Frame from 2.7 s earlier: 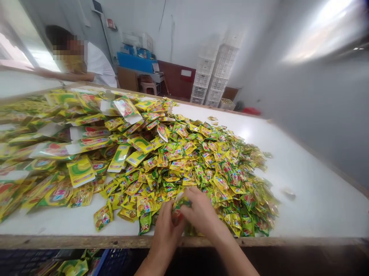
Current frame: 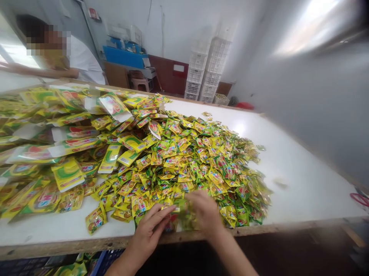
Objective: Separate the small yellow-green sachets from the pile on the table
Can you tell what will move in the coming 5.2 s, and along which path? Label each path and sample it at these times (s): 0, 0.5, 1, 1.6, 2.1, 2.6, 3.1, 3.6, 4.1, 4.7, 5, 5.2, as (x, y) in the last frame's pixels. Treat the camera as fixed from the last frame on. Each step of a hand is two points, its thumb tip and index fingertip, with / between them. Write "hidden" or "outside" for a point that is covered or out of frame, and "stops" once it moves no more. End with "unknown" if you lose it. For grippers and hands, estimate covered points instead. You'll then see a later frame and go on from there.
yellow-green carton: (131, 143) (131, 143) (131, 143) (131, 144) (146, 188) (174, 210) (172, 211) (171, 213) (169, 219) stops
small yellow-green sachet: hidden hidden (200, 190) (198, 194) (196, 201) (182, 200) hidden hidden hidden hidden hidden hidden
right hand: (195, 201)/(186, 196) (216, 180)/(216, 170) (200, 194)/(198, 187) (203, 204)/(199, 205) (196, 196)/(196, 200) (182, 198)/(181, 198) (177, 200)/(175, 200) (171, 216)/(171, 212) (177, 214)/(176, 212) (171, 205)/(170, 202) (170, 210)/(169, 206) (174, 213)/(168, 208)

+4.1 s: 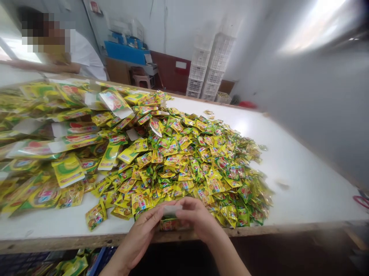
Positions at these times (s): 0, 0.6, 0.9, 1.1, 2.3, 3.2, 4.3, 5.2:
yellow-green carton: (109, 156) (109, 156) (109, 156) (109, 156) (109, 156) (160, 202) (170, 208) (172, 210)
small yellow-green sachet: hidden hidden hidden hidden (201, 176) (176, 178) (186, 184) (182, 193)
left hand: (166, 209)/(174, 202) (165, 205)/(166, 198) (168, 207)/(170, 206) (166, 215)/(171, 207) unknown
right hand: (177, 212)/(177, 210) (172, 204)/(170, 201) (171, 209)/(170, 205) (174, 212)/(169, 206) (200, 179)/(201, 175) (173, 180)/(175, 174) (183, 187)/(183, 182) (181, 195)/(177, 194)

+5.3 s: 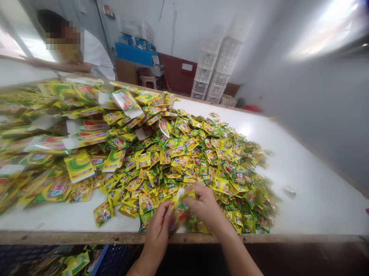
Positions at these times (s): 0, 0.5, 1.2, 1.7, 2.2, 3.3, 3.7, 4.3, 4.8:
yellow-green carton: (178, 211) (176, 209) (176, 210) (173, 213) (169, 221) (172, 220) (169, 216) hidden hidden
yellow-green carton: (80, 165) (80, 165) (80, 165) (80, 165) (80, 165) (80, 165) (80, 165) (80, 165) (115, 168)
small yellow-green sachet: (189, 195) (182, 200) hidden hidden hidden hidden hidden hidden hidden
left hand: (173, 210)/(176, 204) (182, 212)/(182, 205) (181, 212)/(181, 202) (177, 213)/(178, 203) (169, 220)/(173, 209) (168, 224)/(177, 214) (163, 220)/(169, 204) outside (118, 172)/(114, 159)
right hand: (189, 199)/(184, 200) (184, 196)/(179, 196) (184, 202)/(182, 205) (173, 219)/(173, 215) (176, 225)/(177, 218) (186, 214)/(179, 210) (208, 171)/(203, 164) (205, 177)/(201, 176) (210, 180)/(209, 175)

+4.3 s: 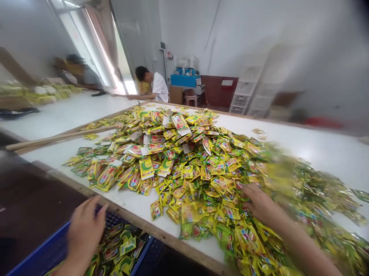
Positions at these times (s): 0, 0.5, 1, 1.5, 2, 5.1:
yellow-green carton: (146, 167) (170, 173) (216, 229) (213, 233) (221, 232) hidden
small yellow-green sachet: hidden (271, 211) (226, 225) hidden hidden hidden
left hand: (116, 197)/(118, 185) (173, 177)/(171, 166) (222, 230)/(218, 208) (224, 237)/(224, 226) (221, 221)/(221, 215) (192, 204)/(184, 189)
right hand: (250, 202)/(245, 200) (258, 208)/(256, 202) (228, 227)/(222, 225) (221, 231)/(222, 237) (227, 224)/(223, 221) (261, 213)/(266, 215)

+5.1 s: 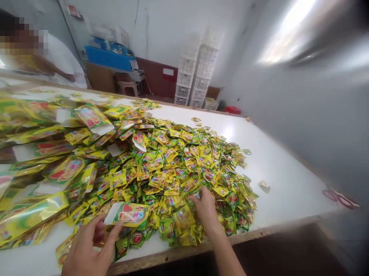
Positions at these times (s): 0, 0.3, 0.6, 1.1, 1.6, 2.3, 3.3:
yellow-green carton: (127, 215) (131, 211) (148, 220) (154, 232) (153, 238) stops
small yellow-green sachet: (196, 194) (194, 197) (191, 197) (198, 198) (155, 222) hidden hidden
left hand: (122, 223)/(110, 209) (131, 210)/(118, 205) (147, 219)/(139, 199) (152, 234)/(154, 220) (156, 239)/(159, 225) (156, 240)/(157, 228) (145, 228)/(147, 217)
right hand: (194, 194)/(198, 193) (191, 198)/(197, 199) (189, 201)/(195, 199) (192, 198)/(193, 192) (161, 231)/(158, 232) (142, 261)/(149, 245) (151, 222)/(150, 220)

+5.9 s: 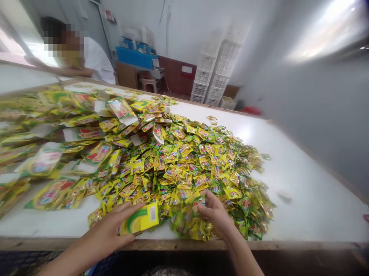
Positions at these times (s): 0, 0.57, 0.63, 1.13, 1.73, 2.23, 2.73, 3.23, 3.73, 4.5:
yellow-green carton: (140, 219) (147, 221) (151, 225) (156, 234) (171, 238) (168, 230) (166, 222) (164, 222) (167, 222) (165, 219)
small yellow-green sachet: (199, 200) (189, 207) (188, 207) (183, 219) (190, 204) (175, 204) hidden hidden hidden hidden
left hand: (134, 230)/(140, 203) (129, 226)/(153, 208) (134, 224)/(159, 209) (154, 249)/(173, 229) (165, 252)/(178, 223) unknown
right hand: (198, 205)/(198, 198) (193, 212)/(190, 205) (193, 210)/(190, 203) (189, 224)/(186, 219) (188, 209)/(193, 213) (180, 209)/(175, 201) (177, 220)/(171, 217) (164, 234)/(168, 229) (176, 219)/(173, 215) (169, 202)/(166, 200)

